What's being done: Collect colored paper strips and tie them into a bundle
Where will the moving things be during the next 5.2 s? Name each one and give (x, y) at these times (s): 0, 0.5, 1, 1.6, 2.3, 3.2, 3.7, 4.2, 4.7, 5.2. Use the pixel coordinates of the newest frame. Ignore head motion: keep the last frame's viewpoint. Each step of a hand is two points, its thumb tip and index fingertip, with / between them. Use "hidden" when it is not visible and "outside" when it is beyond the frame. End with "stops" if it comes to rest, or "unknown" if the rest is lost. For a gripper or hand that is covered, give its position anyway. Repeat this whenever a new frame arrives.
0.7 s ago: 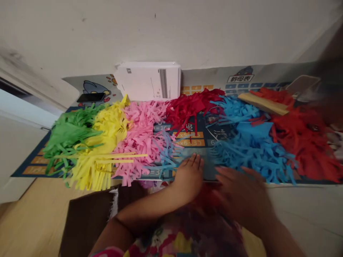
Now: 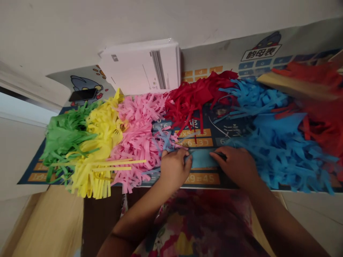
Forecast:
blue fringed tissue paper: (202, 158) (203, 158) (206, 157) (203, 153) (201, 153) (200, 153) (201, 152) (200, 151) (200, 151) (203, 154)
left hand: (189, 156)/(189, 156) (189, 155)/(187, 154) (198, 170)/(198, 163) (190, 157)/(188, 158) (188, 153)/(185, 156) (191, 155)/(188, 156) (188, 152)/(186, 152) (187, 152)/(187, 150) (199, 155)/(195, 155) (193, 155)/(192, 154)
right hand: (212, 151)/(215, 154) (212, 151)/(215, 153) (216, 167)/(213, 168) (215, 154)/(215, 155) (213, 149)/(220, 153) (212, 152)/(213, 154) (214, 149)/(215, 151) (214, 147)/(216, 149) (208, 150)/(208, 155) (214, 153)/(212, 155)

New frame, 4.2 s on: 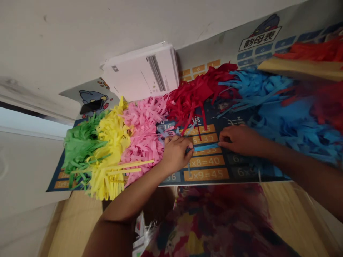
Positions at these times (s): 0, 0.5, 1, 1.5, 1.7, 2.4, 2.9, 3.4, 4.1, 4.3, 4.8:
blue fringed tissue paper: (205, 148) (206, 148) (208, 150) (207, 150) (207, 149) (213, 173) (217, 229) (211, 207) (180, 205) (182, 209) (191, 210)
left hand: (193, 149)/(192, 148) (204, 152)/(201, 152) (199, 152)/(198, 151) (195, 150)/(193, 151) (196, 150)/(195, 150) (204, 176)/(212, 172) (213, 200)/(218, 197) (209, 185)/(214, 183) (178, 167)/(182, 172) (182, 170)/(184, 173) (196, 173)/(194, 175)
right hand: (220, 142)/(222, 144) (213, 145)/(214, 151) (220, 148)/(218, 150) (220, 144)/(222, 146) (220, 144)/(220, 145) (221, 181)/(214, 174) (218, 204)/(218, 197) (207, 182)/(214, 180) (217, 113)/(217, 115) (215, 112)/(219, 111) (210, 114)/(213, 109)

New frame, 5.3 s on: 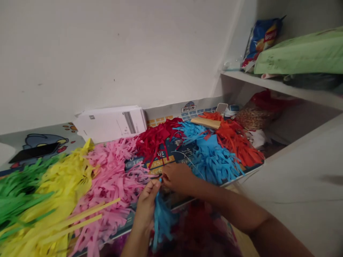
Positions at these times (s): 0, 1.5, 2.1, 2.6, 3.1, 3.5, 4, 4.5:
blue fringed tissue paper: (162, 214) (151, 220) (153, 223) (155, 224) (130, 221) (130, 217) (134, 218) (134, 207)
left hand: (161, 183)/(159, 186) (147, 187)/(148, 193) (156, 187)/(157, 188) (161, 192)/(167, 189) (165, 192)/(170, 191) (164, 194)/(170, 189) (163, 193)/(167, 190) (171, 198)/(171, 195)
right hand: (163, 177)/(164, 175) (158, 180)/(157, 181) (167, 186)/(163, 188) (170, 187)/(167, 189) (170, 189)/(166, 189) (171, 188)/(168, 189) (171, 191)/(169, 190) (171, 193)/(171, 197)

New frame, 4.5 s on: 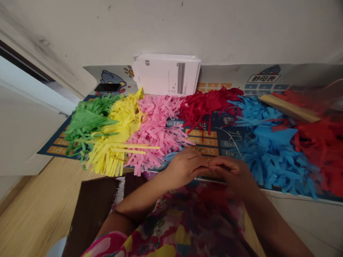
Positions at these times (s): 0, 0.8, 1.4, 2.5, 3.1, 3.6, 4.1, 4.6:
blue fringed tissue paper: (171, 158) (171, 161) (193, 172) (197, 186) hidden hidden hidden hidden
white string: (234, 141) (234, 141) (236, 144) (237, 167) (254, 150) stops
left hand: (211, 171)/(210, 167) (203, 161)/(206, 160) (202, 155)/(203, 154) (205, 165)/(202, 161) (216, 211)/(221, 212) (210, 207)/(220, 205) (209, 205)/(220, 201) (212, 197)/(218, 197)
right hand: (209, 165)/(208, 168) (209, 161)/(207, 163) (221, 128)/(221, 129) (207, 164)/(205, 164) (260, 114)/(264, 111) (214, 104)/(214, 106) (207, 105)/(211, 104) unknown

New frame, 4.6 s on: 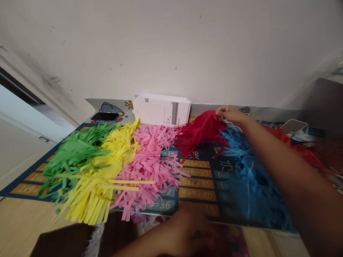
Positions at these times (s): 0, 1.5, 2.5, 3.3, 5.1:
left hand: (216, 247)/(222, 246) (209, 118)/(204, 122) (203, 126)/(204, 128) (212, 124)/(214, 120) unknown

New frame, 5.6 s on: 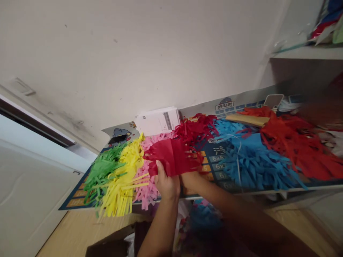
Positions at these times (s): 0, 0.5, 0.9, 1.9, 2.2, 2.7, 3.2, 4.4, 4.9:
dark red fringed tissue paper: hidden (201, 165) (192, 172) (200, 169) (200, 170) (201, 171) (206, 167) (200, 167) (199, 166)

